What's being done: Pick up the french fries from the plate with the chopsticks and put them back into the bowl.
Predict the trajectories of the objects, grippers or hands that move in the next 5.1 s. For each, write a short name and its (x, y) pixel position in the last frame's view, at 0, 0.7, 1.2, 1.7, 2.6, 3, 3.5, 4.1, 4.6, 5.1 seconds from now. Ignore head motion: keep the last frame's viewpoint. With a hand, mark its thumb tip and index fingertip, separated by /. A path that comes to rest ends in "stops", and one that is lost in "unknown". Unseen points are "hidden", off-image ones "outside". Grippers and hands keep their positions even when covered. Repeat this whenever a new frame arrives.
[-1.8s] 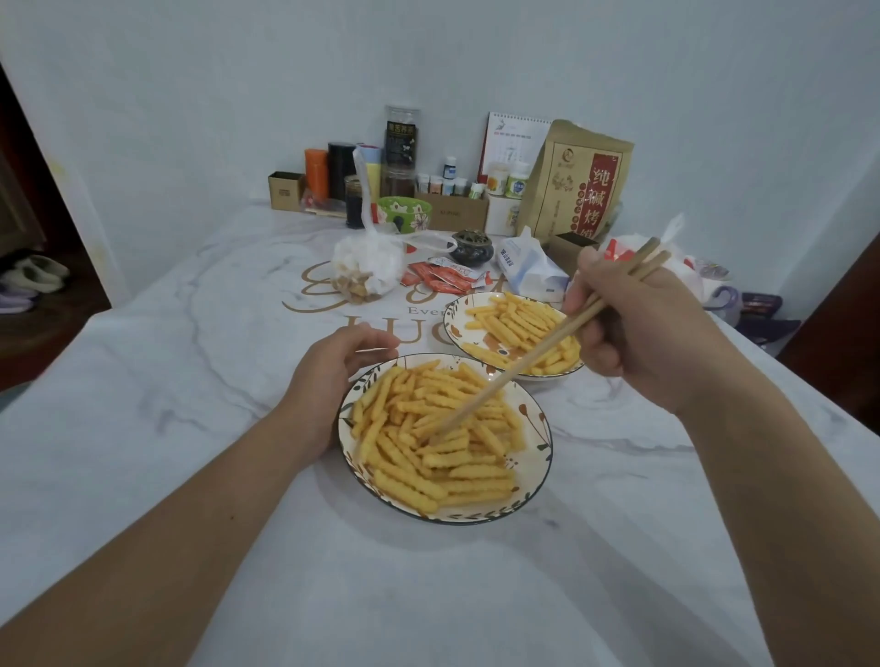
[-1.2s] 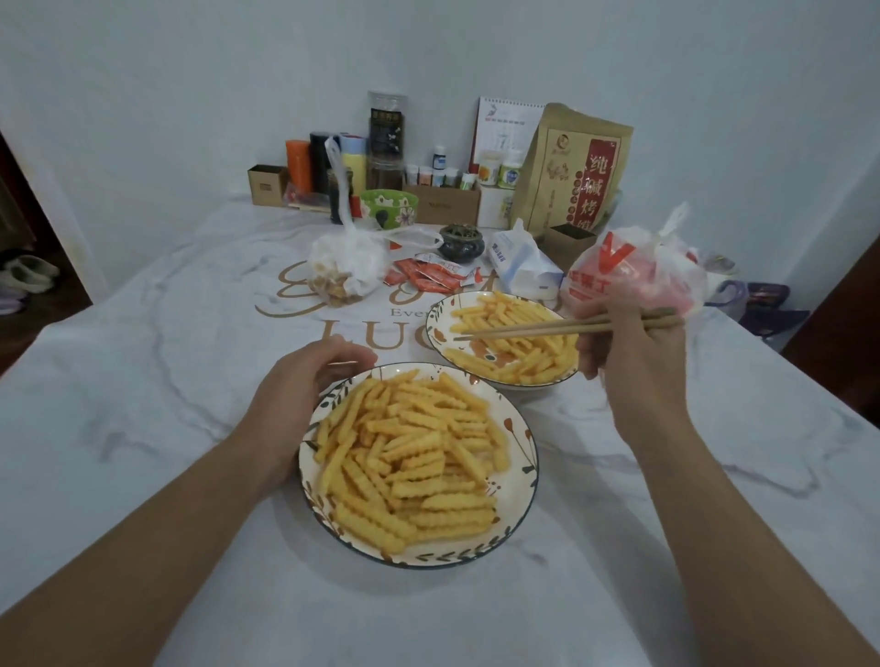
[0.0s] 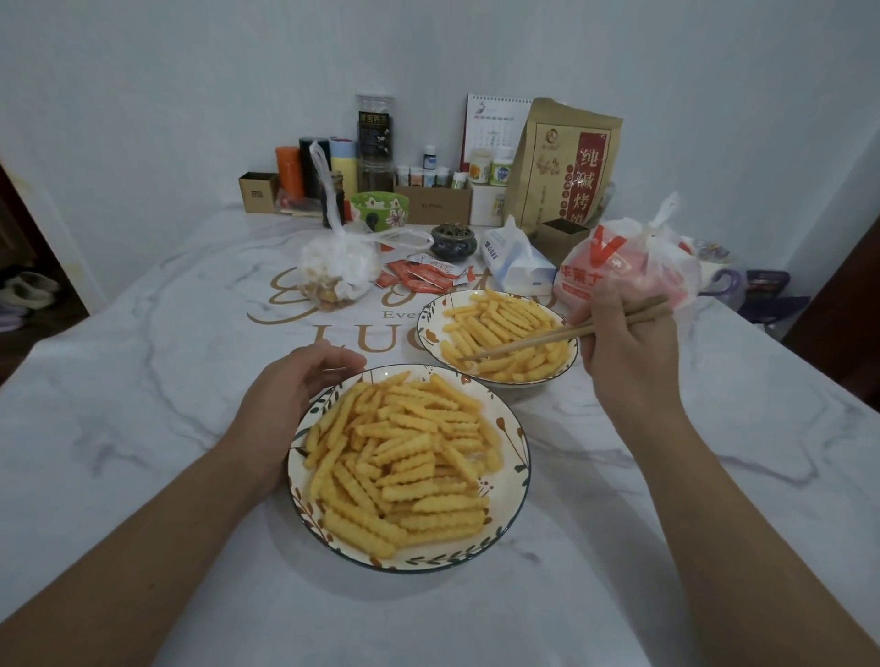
pair of wooden chopsticks: (571, 331) (528, 362) (571, 310) (560, 332) (555, 322) (554, 327) (571, 321) (564, 396) (565, 398) (590, 314)
left hand: (330, 349)/(364, 367) (332, 342)/(360, 363) (335, 349)/(363, 362) (335, 351)/(365, 363) (314, 336)/(356, 364) (319, 338)/(360, 364) (320, 340)/(359, 364) (321, 338)/(358, 364) stops
right hand: (602, 276)/(567, 320) (587, 283)/(576, 325) (631, 269)/(609, 299) (594, 286)/(563, 324) (608, 273)/(581, 310) (590, 285)/(556, 321) (631, 281)/(586, 313) (596, 294)/(594, 342) (597, 297)/(599, 342) (645, 278)/(623, 307)

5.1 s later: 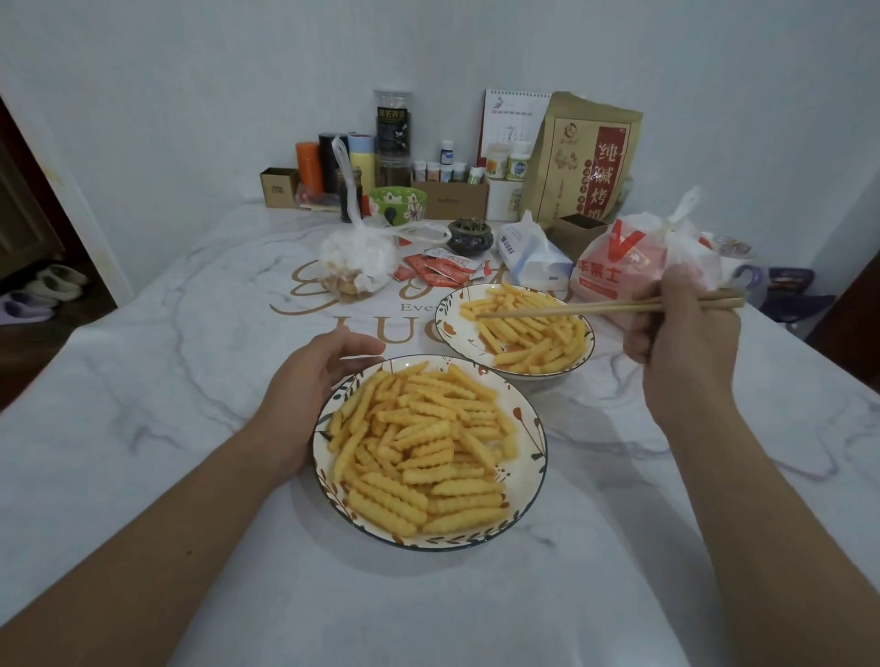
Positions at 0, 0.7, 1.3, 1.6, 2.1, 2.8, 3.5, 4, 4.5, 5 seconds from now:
pair of wooden chopsticks: (608, 307) (585, 319) (618, 303) (585, 318) (589, 313) (535, 335) (579, 321) (559, 324) (519, 366) (561, 316)
right hand: (664, 272)/(641, 300) (652, 272)/(629, 308) (661, 263)/(632, 300) (611, 276)/(579, 310) (636, 271)/(590, 306) (595, 269)/(562, 316) (619, 273)/(581, 309) (639, 254)/(594, 302) (576, 282)/(553, 336) (588, 287)/(559, 311)

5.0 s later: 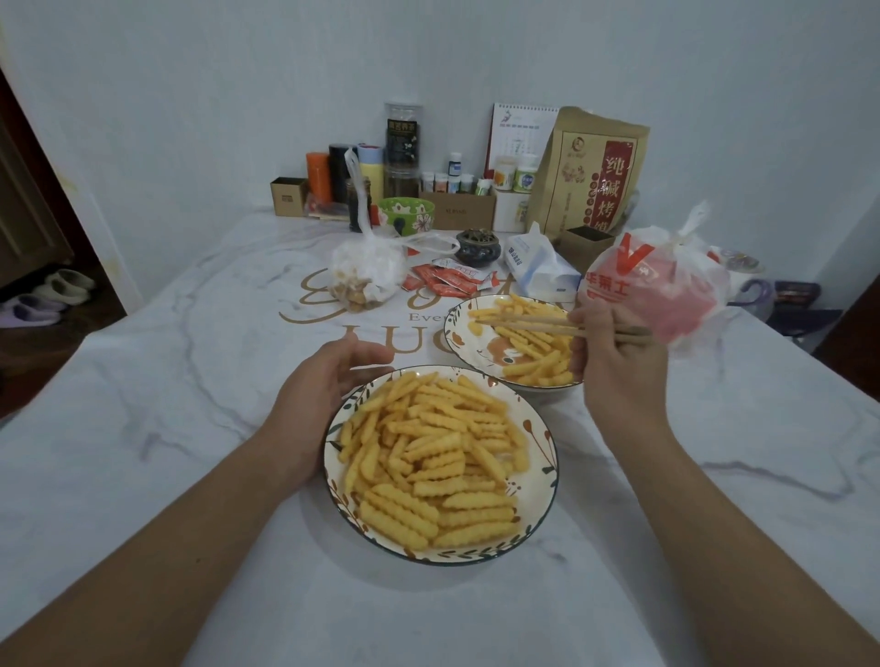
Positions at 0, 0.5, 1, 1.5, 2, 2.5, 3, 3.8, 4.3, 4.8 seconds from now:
pair of wooden chopsticks: (572, 329) (567, 324) (564, 324) (617, 302) (603, 323) (573, 367) (609, 339) (645, 421) (586, 249) (627, 313)
bear-pattern plate of fries: (523, 341) (523, 341) (523, 341) (523, 341) (523, 341) (523, 341) (523, 341) (499, 338) (479, 335) (479, 335)
long curved french fry: hidden hidden hidden hidden hidden (425, 443) (393, 484) stops
left hand: (355, 338)/(391, 360) (353, 337)/(390, 359) (359, 340)/(395, 363) (364, 347)/(400, 365) (366, 348)/(398, 365) (361, 345)/(398, 366) (378, 342)/(409, 349) (367, 413)/(397, 375) (379, 390)/(402, 377) (372, 350)/(397, 357)
right hand: (599, 300)/(570, 324) (629, 277)/(586, 315) (619, 287)/(596, 316) (646, 250)/(613, 294) (639, 282)/(600, 321) (660, 273)/(615, 335) (690, 302)/(681, 328) (579, 353)/(568, 350) (604, 180)/(582, 196) (671, 262)/(636, 303)

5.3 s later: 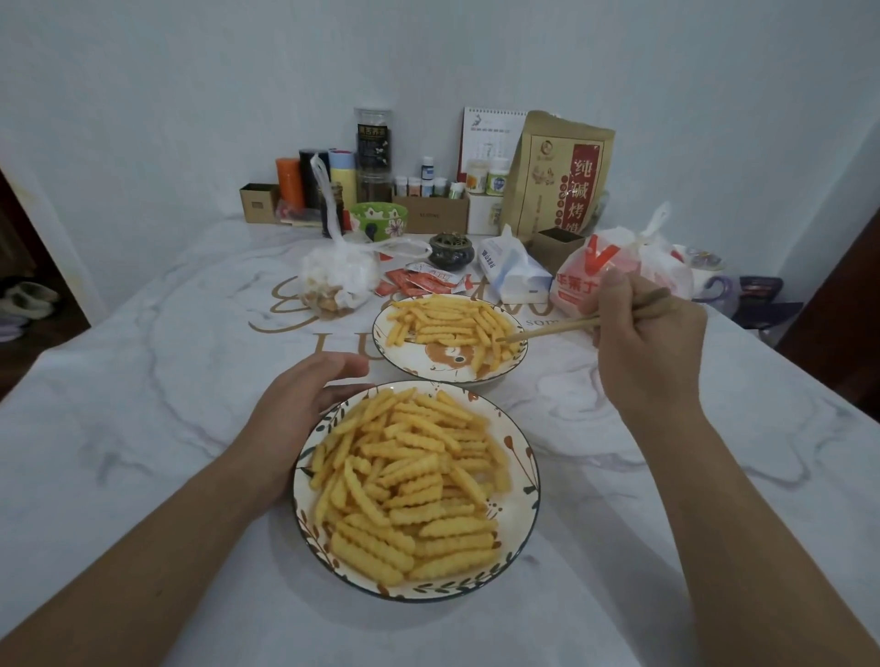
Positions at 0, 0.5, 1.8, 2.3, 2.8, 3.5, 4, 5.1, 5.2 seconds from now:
pair of wooden chopsticks: (580, 322) (582, 326) (573, 319) (550, 323) (595, 311) (617, 296) (545, 326) (634, 367) (644, 341)
thick crinkle-cut french fry: hidden hidden hidden (441, 367) (466, 382) (512, 474) stops
crinkle-cut french fry: hidden hidden hidden hidden hidden hidden (474, 353) (498, 509) (501, 510)
left hand: (338, 360)/(369, 366) (338, 355)/(373, 375) (311, 352)/(365, 378) (308, 352)/(364, 378) (310, 351)/(365, 377) (315, 352)/(371, 379) stops
right hand: (617, 265)/(590, 321) (639, 266)/(613, 302) (614, 263)/(572, 308) (587, 268)/(551, 311) (666, 217)/(610, 286) (663, 229)/(622, 275) (574, 271)/(553, 324) (692, 226)/(648, 322) (709, 211)/(662, 297)

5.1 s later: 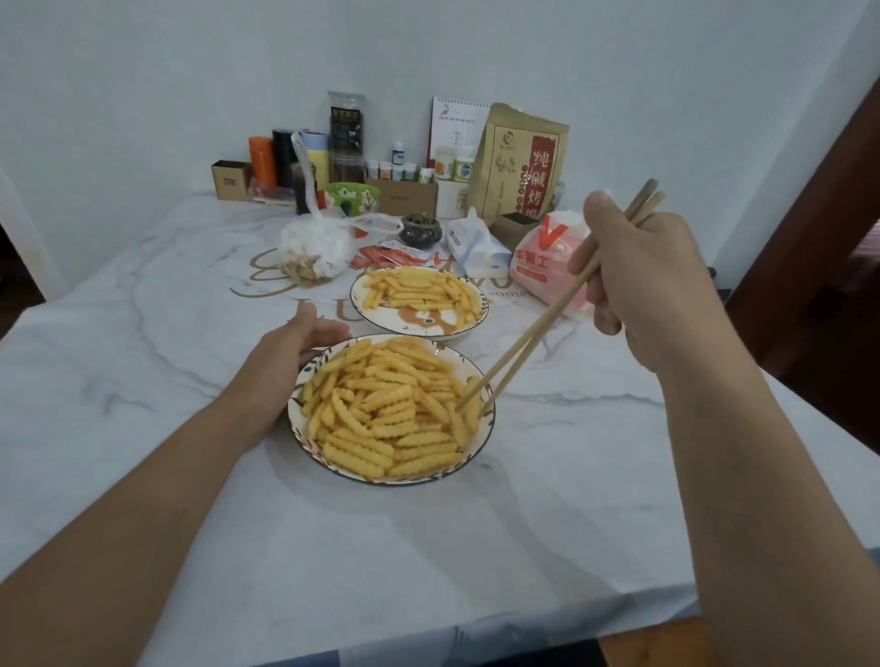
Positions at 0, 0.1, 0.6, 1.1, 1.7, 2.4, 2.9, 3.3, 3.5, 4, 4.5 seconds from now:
pair of wooden chopsticks: (564, 300) (572, 281) (518, 276) (507, 281) (568, 280) (530, 247) (510, 280) (516, 279) (523, 278) (526, 276) (514, 276)
right hand: (604, 190)/(573, 263) (617, 179)/(584, 245) (546, 245)/(518, 271) (525, 248)/(498, 274) (622, 186)/(570, 261) (566, 199)/(529, 239) (530, 243)/(513, 284) (547, 252)/(519, 277) (560, 252)/(528, 274) (558, 254)/(530, 271) (548, 254)/(519, 272)

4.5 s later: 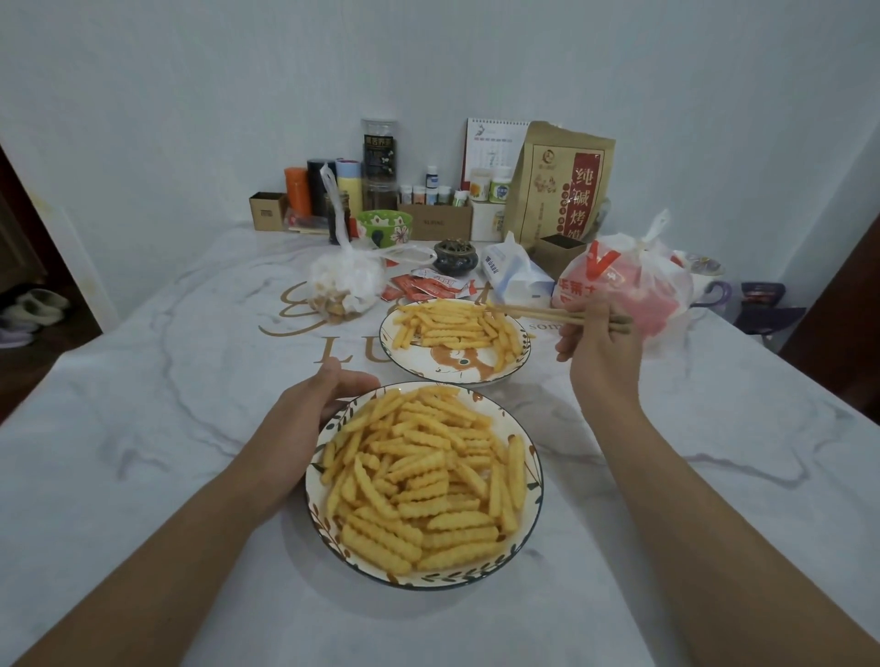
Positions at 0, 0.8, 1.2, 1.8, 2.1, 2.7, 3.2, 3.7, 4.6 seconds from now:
pair of wooden chopsticks: (561, 316) (631, 391) (633, 311) (620, 323) (613, 325) (608, 331) (652, 323) (678, 403) (564, 323)
bear-pattern plate of fries: (455, 342) (455, 342) (455, 342) (455, 342) (441, 339) (401, 338) (467, 341) stops
short piece of french fry: hidden hidden hidden hidden (533, 329) (532, 330) (534, 317) (516, 451) hidden
left hand: (326, 356)/(378, 383) (331, 356)/(379, 387) (333, 357)/(381, 387) (383, 346)/(387, 361) (369, 344)/(386, 349) (324, 351)/(338, 353) (399, 348)/(404, 366) (337, 371)/(353, 388) (332, 377)/(363, 381)
right hand: (601, 292)/(567, 313) (707, 304)/(674, 355) (684, 267)/(655, 294) (665, 306)/(631, 330) (663, 307)/(630, 325) (665, 302)/(623, 338) (755, 285)/(687, 313) (784, 323)/(693, 384) (605, 294)/(572, 323)

